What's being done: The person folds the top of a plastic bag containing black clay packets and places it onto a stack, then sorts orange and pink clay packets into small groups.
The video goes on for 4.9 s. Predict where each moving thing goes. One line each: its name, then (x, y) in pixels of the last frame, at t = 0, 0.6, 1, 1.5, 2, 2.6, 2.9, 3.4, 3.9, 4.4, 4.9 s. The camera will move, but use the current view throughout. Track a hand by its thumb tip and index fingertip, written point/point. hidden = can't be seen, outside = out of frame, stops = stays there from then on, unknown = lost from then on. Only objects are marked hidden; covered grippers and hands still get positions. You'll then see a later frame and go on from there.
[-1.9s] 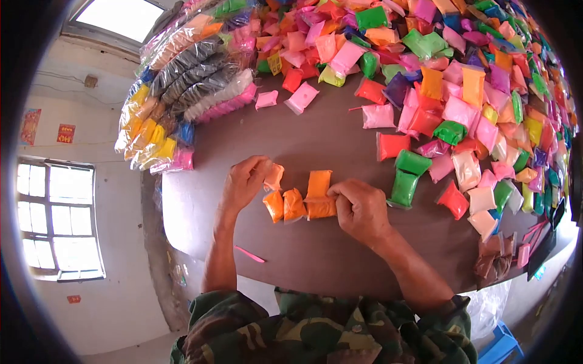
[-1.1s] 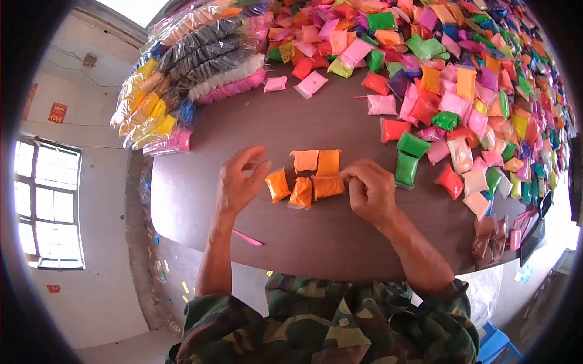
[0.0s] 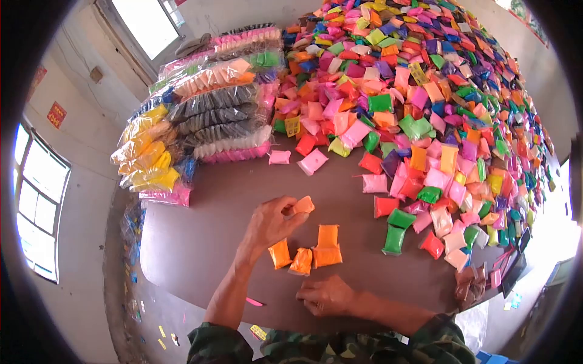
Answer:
small peach clay packet: (303, 206) (333, 125) hidden hidden hidden hidden hidden hidden hidden hidden hidden
orange clay packet: (332, 116) (332, 116) (332, 116) (338, 120) (347, 149) (323, 161) (307, 226) stops
peach clay packet: (384, 119) (384, 119) (384, 119) (384, 119) (384, 119) (384, 119) (384, 119) (384, 119) (414, 135) (403, 123) (388, 144)
peach clay packet: hidden hidden hidden (424, 138) (424, 138) (424, 138) (424, 138) (424, 138) (418, 142) (411, 148) (404, 154)
left hand: (304, 214)/(296, 205) (345, 126)/(322, 113) (429, 131)/(427, 108) (344, 122)/(347, 112) (319, 152)/(318, 142) (319, 169)/(318, 158) (307, 233)/(303, 222) (367, 137)/(359, 128) (421, 142)/(414, 120) (402, 130)/(404, 114) (398, 141)/(395, 146)

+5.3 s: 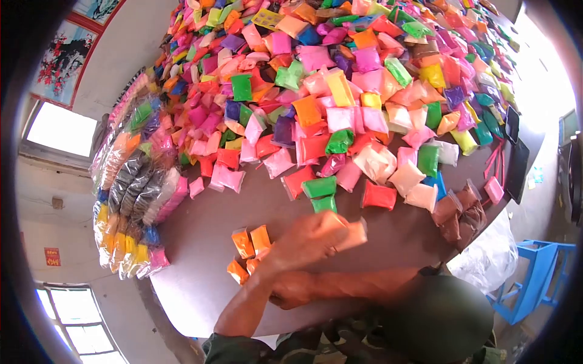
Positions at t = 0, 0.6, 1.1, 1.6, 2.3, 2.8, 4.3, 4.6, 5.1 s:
light orange clay packet: (340, 89) (340, 89) (320, 83) (342, 202) (382, 85) stops
pale orange clay packet: (236, 125) (236, 125) (236, 125) (236, 125) (236, 125) (236, 125) (236, 125) (228, 121) (372, 97)
left hand: (344, 224)/(342, 231) (361, 225)/(344, 196) (336, 90)/(323, 82) (336, 206)/(334, 193) (323, 211)/(320, 204) (312, 226)/(316, 205) (235, 135)/(230, 120) (227, 127)/(220, 125) (377, 107)/(360, 103)

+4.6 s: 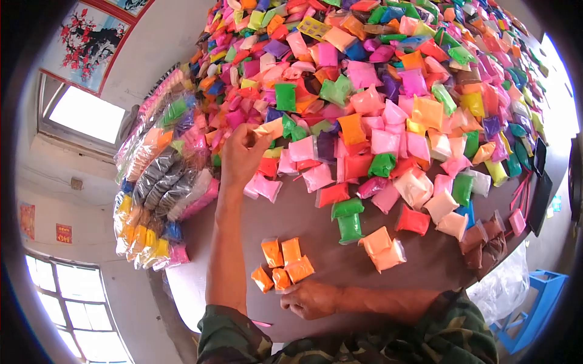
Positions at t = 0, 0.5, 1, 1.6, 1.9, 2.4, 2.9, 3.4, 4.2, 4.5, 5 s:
pale orange clay packet: (270, 129) (422, 124) (429, 116) (454, 190) (475, 131) stops
pink clay packet: (302, 148) (302, 148) (302, 148) (302, 148) (302, 148) (302, 148) (302, 148) (309, 134) (320, 182) (320, 182) (237, 202)
pink clay packet: (317, 177) (317, 177) (317, 177) (317, 177) (317, 177) (317, 177) (317, 177) (317, 177) (313, 191) (310, 191) (246, 194)
left hand: (268, 136)/(261, 133) (425, 137)/(409, 130) (438, 124)/(421, 101) (466, 200)/(457, 182) (491, 149)/(467, 126) (406, 179)/(395, 164) (302, 171)/(277, 151) (319, 149)/(310, 148) (320, 195)/(310, 171) (317, 194)/(309, 178) (247, 201)/(238, 193)
right hand: (290, 308)/(288, 307) (291, 306)/(291, 306) (289, 305)/(286, 304) (278, 298)/(266, 298) (285, 296)/(275, 296) (288, 301)/(280, 302) (293, 304)/(287, 305) stops

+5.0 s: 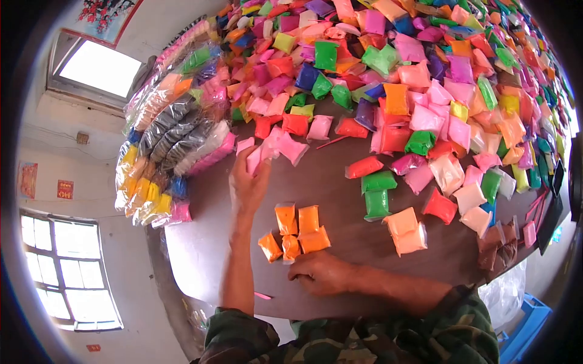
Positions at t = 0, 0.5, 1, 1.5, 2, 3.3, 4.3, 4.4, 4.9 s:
pink clay packet: (292, 148) (290, 159) (275, 149) (247, 202) (260, 208) stops
small pink clay packet: (244, 145) (244, 145) (244, 145) (244, 145) (255, 153) (232, 204) stops
pink clay packet: (320, 127) (320, 127) (320, 127) (320, 127) (320, 127) (330, 123) (264, 164) (244, 176) (268, 168)
red clay packet: (263, 127) (263, 127) (263, 127) (257, 160) (275, 147) stops
left hand: (267, 159)/(258, 149) (296, 164)/(285, 146) (285, 156)/(273, 135) (246, 190)/(239, 167) (262, 156)/(256, 141) (329, 128)/(321, 110) (265, 170)/(252, 149) (249, 180)/(234, 161) (256, 123)/(245, 109)

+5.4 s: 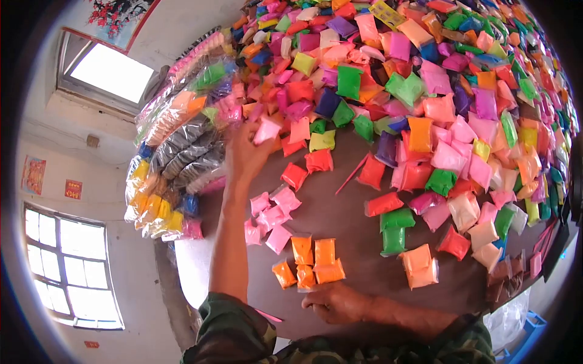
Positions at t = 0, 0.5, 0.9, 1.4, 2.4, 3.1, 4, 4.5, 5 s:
pink clay packet: (267, 130) (259, 207) (269, 197) stops
yellow printed label: (261, 136) (261, 136) (266, 134) (257, 151) (355, 102) stops
orange clay packet: (271, 146) (271, 146) (271, 146) (271, 146) (276, 150) (281, 156) (290, 275) stops
orange clay packet: hidden hidden hidden (276, 125) (276, 125) (272, 129) (304, 253) stops
left hand: (269, 140)/(259, 127) (258, 205)/(244, 191) (268, 140)/(261, 130) (242, 165)/(237, 150) (277, 154)/(270, 142) (279, 140)/(267, 136) (291, 264)/(280, 246) (278, 149)/(269, 139) (283, 115)/(269, 109)

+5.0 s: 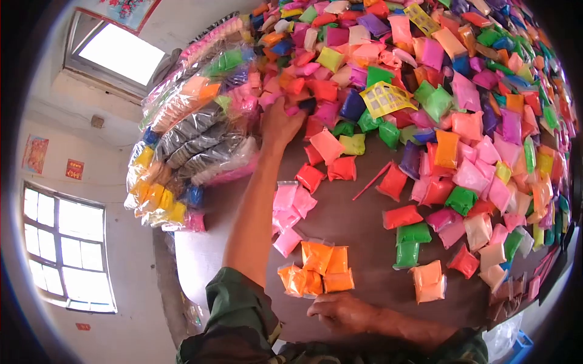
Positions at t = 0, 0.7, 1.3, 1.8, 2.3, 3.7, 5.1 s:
orange clay packet: hidden (263, 125) (284, 130) (300, 133) (312, 281) (317, 281) hidden
peach clay packet: hidden (267, 101) (267, 101) (267, 101) (267, 101) (299, 120) (534, 198)
left hand: (301, 111)/(286, 102) (338, 125)/(323, 113) (297, 126)/(292, 115) (296, 118)/(290, 110) (312, 264)/(313, 256) (300, 129)/(290, 119) (530, 210)/(518, 189)

